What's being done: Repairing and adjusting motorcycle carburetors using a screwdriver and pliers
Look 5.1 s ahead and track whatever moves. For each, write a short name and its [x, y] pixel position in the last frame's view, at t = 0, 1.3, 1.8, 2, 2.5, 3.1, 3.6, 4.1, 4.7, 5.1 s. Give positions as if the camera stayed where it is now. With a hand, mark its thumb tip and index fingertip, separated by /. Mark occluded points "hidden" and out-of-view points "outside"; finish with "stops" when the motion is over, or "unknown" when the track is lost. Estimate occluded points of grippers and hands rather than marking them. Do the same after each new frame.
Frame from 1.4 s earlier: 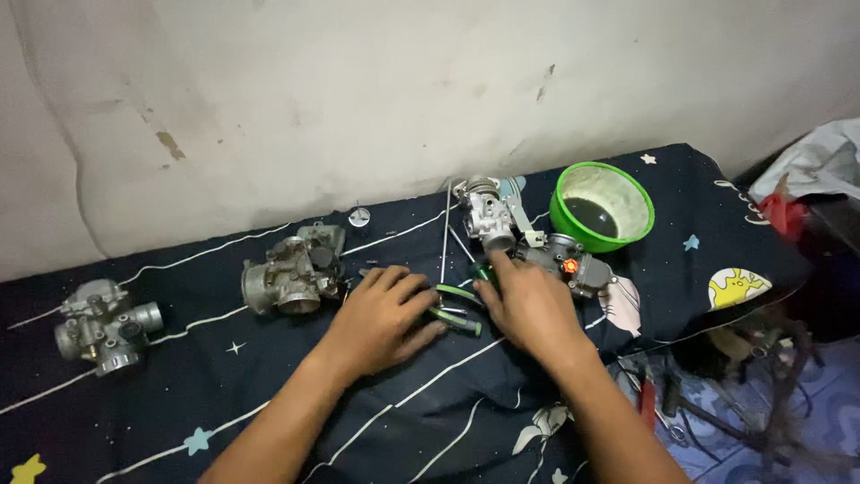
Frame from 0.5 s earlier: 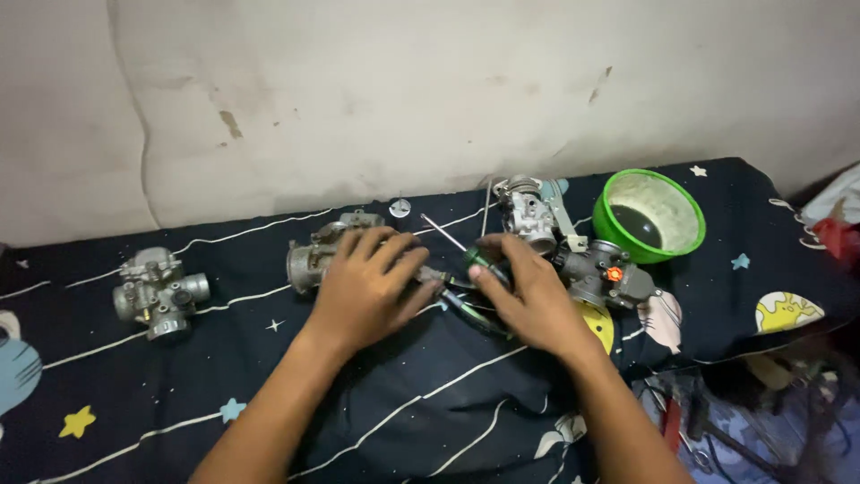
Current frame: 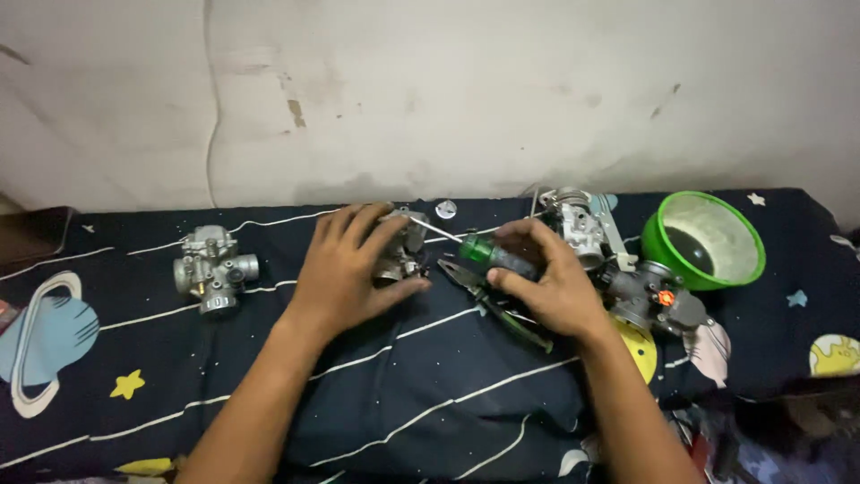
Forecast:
green and black screwdriver: [481, 251] [501, 249] stops
right hand: [489, 277]/[495, 232] [529, 236]/[544, 224] [526, 235]/[542, 222] [528, 233]/[540, 225] [557, 222]/[537, 230] [554, 230]/[553, 226] [536, 247]/[543, 215] [541, 259]/[551, 221] [551, 238]/[556, 213] [545, 250]/[553, 209]

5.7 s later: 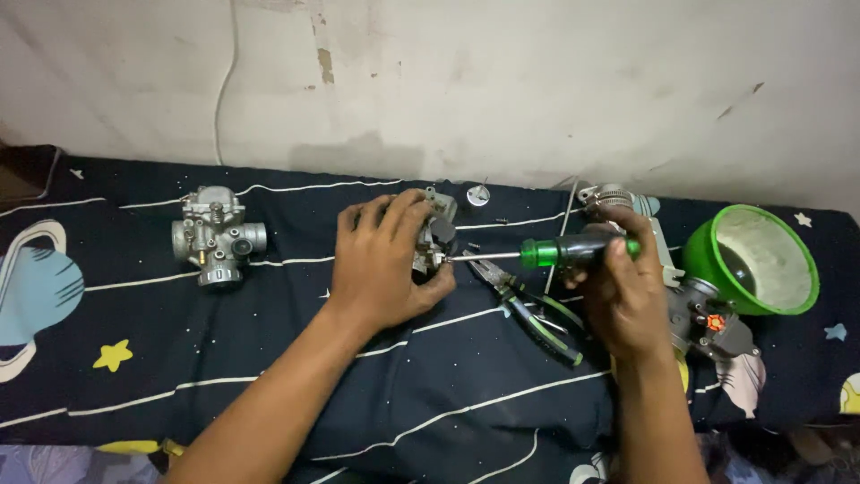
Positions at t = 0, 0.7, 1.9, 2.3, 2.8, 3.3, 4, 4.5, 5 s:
right hand: [618, 241]/[603, 214] [600, 263]/[604, 210] [586, 260]/[609, 227] [579, 271]/[608, 213] [621, 239]/[617, 218] [612, 254]/[609, 201] [606, 247]/[606, 226] [588, 274]/[598, 217] [587, 254]/[593, 221]

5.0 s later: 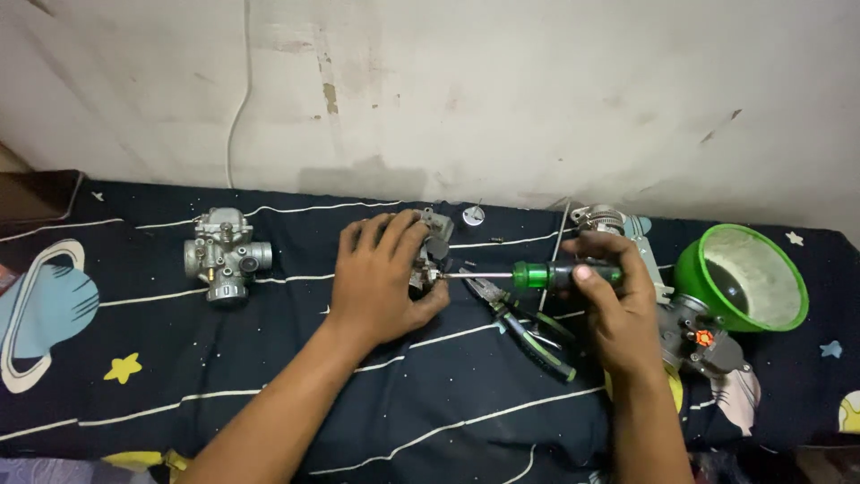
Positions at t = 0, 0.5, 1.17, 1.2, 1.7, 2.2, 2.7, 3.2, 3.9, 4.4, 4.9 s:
green and black screwdriver: [532, 276] [532, 272] [531, 280] [530, 282] [542, 285] [532, 304] [523, 317] [528, 322] hidden hidden hidden
right hand: [574, 270]/[580, 240] [571, 290]/[584, 241] [573, 273]/[567, 246] [579, 269]/[565, 246] [578, 294]/[571, 270] [552, 328]/[570, 315] [535, 343]/[555, 334] [544, 355]/[556, 329] [460, 293]/[453, 283] [441, 280]/[441, 277] [442, 281]/[442, 279]

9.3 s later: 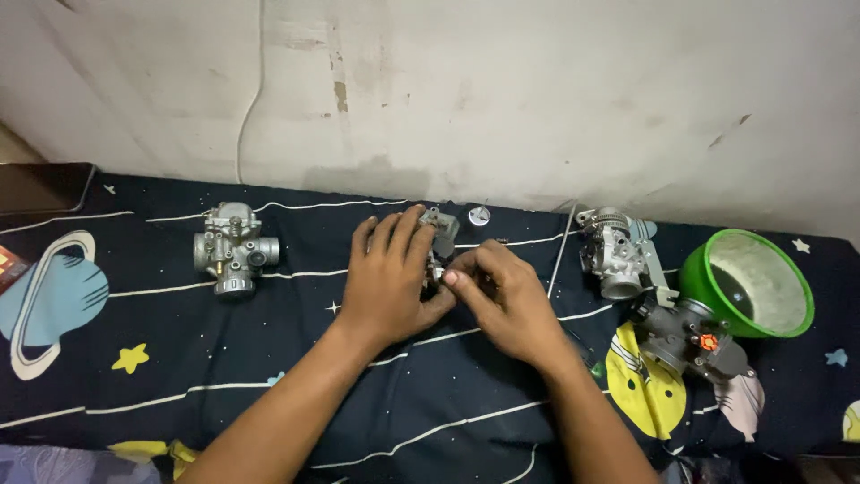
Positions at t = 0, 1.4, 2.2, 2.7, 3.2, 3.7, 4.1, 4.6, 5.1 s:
dull grey carburetor with exposed float: [431, 259] [428, 261] [394, 253] [396, 253] [402, 255] [408, 257] [408, 253] [414, 254] [415, 263]
small brass screw: hidden [451, 272] [442, 294] stops
left hand: [440, 286]/[433, 230] [447, 284]/[438, 231] [417, 274]/[405, 217] [418, 280]/[409, 222] [420, 281]/[411, 224] [427, 285]/[418, 227] [428, 271]/[414, 216] [420, 256]/[410, 214] [422, 270]/[415, 223]
right hand: [448, 274]/[451, 276] [457, 270]/[459, 269] [446, 284]/[448, 280] [443, 291]/[447, 288] [456, 261]/[452, 259] [443, 282]/[439, 232] [439, 285]/[438, 232] [445, 265]/[449, 229] [443, 260]/[442, 235]

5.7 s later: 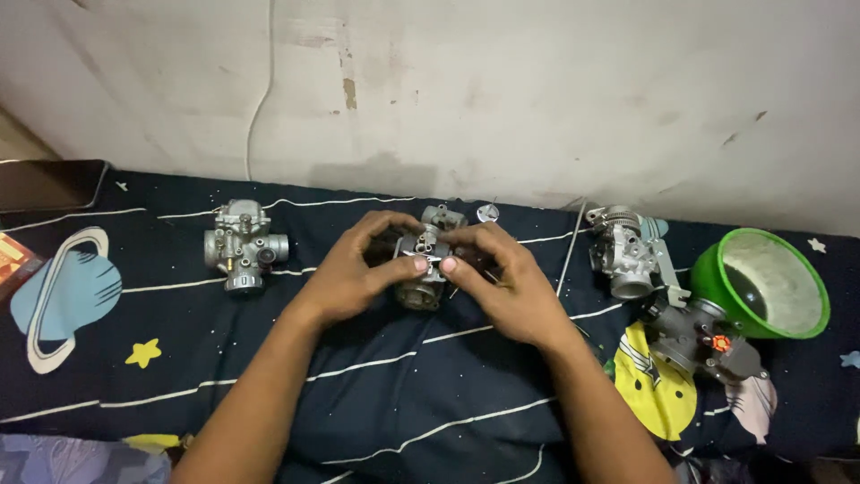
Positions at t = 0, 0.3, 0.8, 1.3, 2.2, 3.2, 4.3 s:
right hand: [441, 264]/[440, 239] [441, 264]/[440, 241] [442, 259]/[440, 237] [444, 260]/[441, 234] [444, 263]/[441, 236] [442, 260]/[439, 235] [438, 272]/[439, 259]

